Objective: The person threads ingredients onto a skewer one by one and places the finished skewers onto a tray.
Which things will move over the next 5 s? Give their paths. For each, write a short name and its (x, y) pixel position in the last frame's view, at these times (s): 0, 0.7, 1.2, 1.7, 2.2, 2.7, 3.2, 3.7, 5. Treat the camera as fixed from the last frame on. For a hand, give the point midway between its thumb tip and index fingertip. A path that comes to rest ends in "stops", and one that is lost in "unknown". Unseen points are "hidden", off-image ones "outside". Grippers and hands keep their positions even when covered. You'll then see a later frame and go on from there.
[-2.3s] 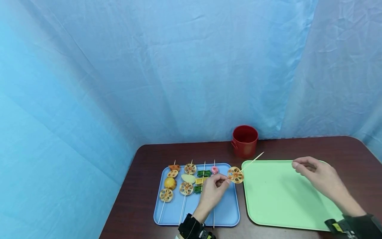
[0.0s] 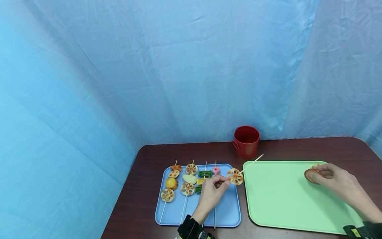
wooden skewer with lotus root slice: (239, 174) (240, 176) (243, 182) (245, 183) (246, 183) (245, 182) (248, 181) (248, 180) (242, 178)
brown mushroom cap: (313, 176) (289, 173) (278, 170) (273, 167) (272, 166) (269, 167) (261, 172) (256, 174) (249, 172)
left hand: (230, 182) (231, 183) (235, 188) (236, 190) (236, 190) (236, 189) (238, 187) (239, 186) (232, 185)
right hand: (314, 169) (287, 167) (278, 164) (275, 162) (274, 161) (271, 162) (261, 166) (257, 168) (317, 162)

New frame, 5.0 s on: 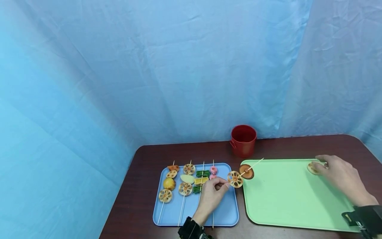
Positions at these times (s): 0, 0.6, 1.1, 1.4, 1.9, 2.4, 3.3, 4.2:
lotus root slice: (316, 168) (316, 166) (316, 168) (315, 170) (309, 169) (297, 163) (275, 160) (272, 159)
right hand: (313, 160) (314, 166) (315, 165) (313, 168) (308, 163) (296, 160) (277, 155) (275, 155)

